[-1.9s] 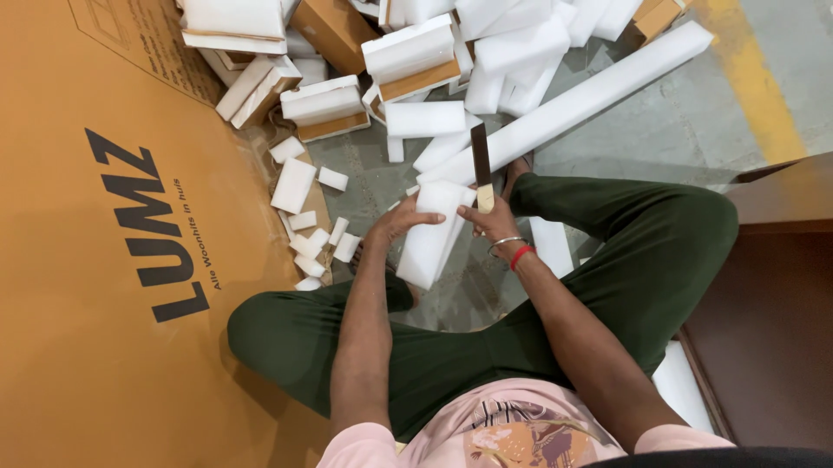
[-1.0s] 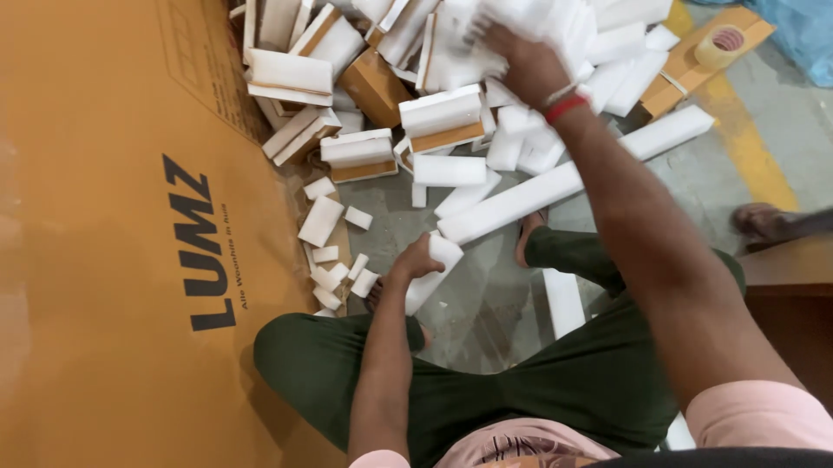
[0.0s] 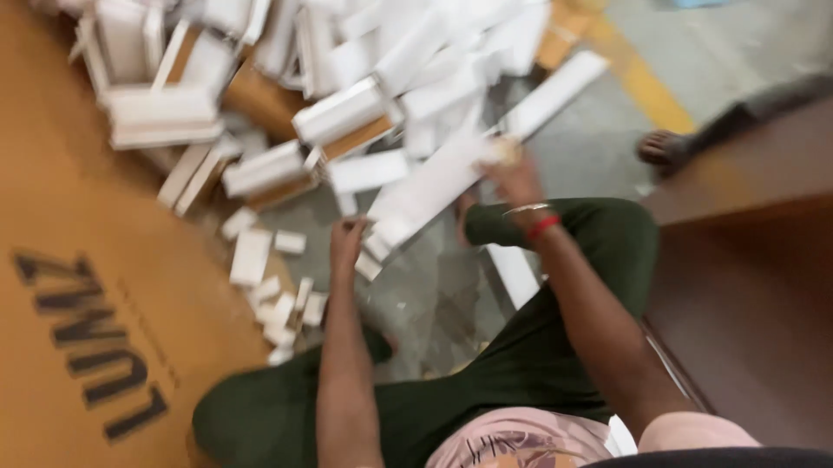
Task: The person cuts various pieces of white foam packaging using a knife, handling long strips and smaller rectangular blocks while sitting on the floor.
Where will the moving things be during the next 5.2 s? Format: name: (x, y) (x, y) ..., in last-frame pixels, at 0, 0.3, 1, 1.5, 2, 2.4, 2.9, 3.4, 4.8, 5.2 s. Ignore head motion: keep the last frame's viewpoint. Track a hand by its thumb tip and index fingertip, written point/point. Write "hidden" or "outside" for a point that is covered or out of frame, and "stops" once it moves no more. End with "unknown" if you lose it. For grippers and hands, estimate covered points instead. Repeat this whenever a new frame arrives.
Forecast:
knife with dark blade and pale handle: (501, 135) (545, 94) (517, 99) (481, 141) (478, 145) (475, 147) (471, 146) (475, 190) (447, 204) (444, 208)
white rectangular foam block: (429, 190) (464, 121) (449, 145) (424, 175) (415, 183) (411, 185) (409, 185) (413, 188) (405, 252) (403, 256)
long white foam strip: (505, 134) (505, 134) (475, 129) (460, 140) (455, 141) (455, 142) (456, 142) (463, 140) (441, 111) (442, 113)
left hand: (364, 218)/(360, 223) (375, 224)/(360, 233) (383, 199)/(364, 177) (373, 228)/(367, 183) (396, 222)/(368, 183) (389, 216)/(365, 185) (384, 214)/(362, 189) (392, 218)/(368, 192) (423, 236)/(390, 190) (416, 244)/(391, 200)
right hand: (482, 164)/(487, 144) (511, 127)/(520, 125) (495, 135)/(504, 129) (464, 160)/(464, 155) (458, 166)/(460, 158) (456, 168)/(459, 161) (456, 166)/(460, 159) (458, 168)/(464, 171) (421, 218)/(430, 187) (419, 223)/(429, 192)

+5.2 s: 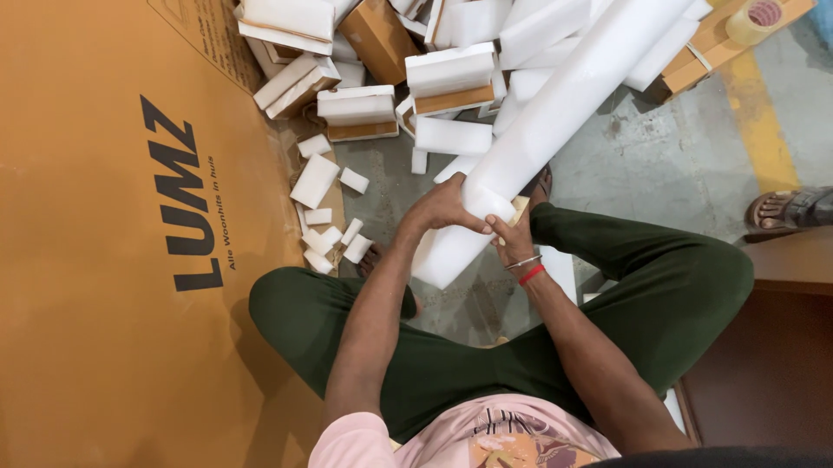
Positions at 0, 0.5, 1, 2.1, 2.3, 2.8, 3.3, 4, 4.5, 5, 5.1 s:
knife with dark blade and pale handle: (517, 209) (527, 191) (480, 223) (466, 218) (461, 213) (476, 246) (476, 248) (476, 240) (476, 234) (517, 180) (511, 181)
white rectangular foam block: (462, 242) (433, 235) (427, 236) (423, 240) (423, 241) (423, 245) (423, 244) (422, 247) (416, 238) (459, 237) (455, 238)
long white foam strip: (560, 114) (567, 147) (558, 166) (538, 187) (539, 185) (540, 186) (542, 183) (542, 181) (563, 158) stops
white rectangular foam block: hidden hidden hidden hidden hidden hidden hidden hidden (446, 211) (427, 254) (437, 251)
left hand: (484, 233)/(469, 184) (463, 244)/(450, 201) (459, 251)/(449, 205) (452, 252)/(447, 215) (453, 252)/(448, 216) (456, 257)/(447, 217) (456, 258)/(446, 219) (455, 261)/(443, 222) (445, 236)/(423, 197) (475, 226)/(468, 183) (474, 226)/(469, 181)
right hand: (489, 215)/(506, 189) (528, 230)/(525, 221) (495, 262)/(503, 253) (483, 254)/(488, 250) (478, 248)/(482, 242) (486, 266)/(489, 261) (488, 268)/(489, 261) (477, 260)/(478, 256) (492, 263)/(494, 251) (498, 218)/(502, 211) (493, 223)/(499, 216)

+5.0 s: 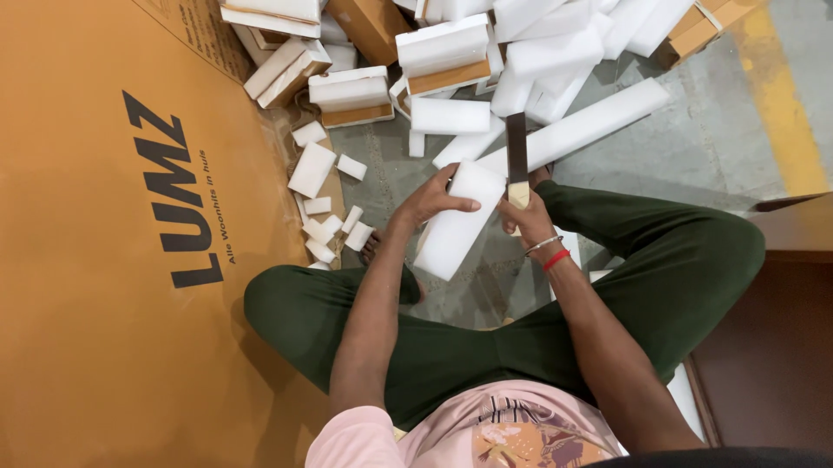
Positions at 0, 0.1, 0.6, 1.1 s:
knife with dark blade and pale handle: (517, 160) (511, 161) (510, 161) outside
white rectangular foam block: (458, 221) (454, 222) (450, 221) (438, 233)
white rectangular foam block: (426, 239) (437, 236) (491, 220) outside
left hand: (474, 209)/(466, 165) (473, 209)/(467, 162) (465, 213)/(455, 175) (457, 228)/(446, 195)
right hand: (497, 200)/(502, 193) (493, 206)/(499, 197) (493, 203)/(503, 184) (500, 30)/outside

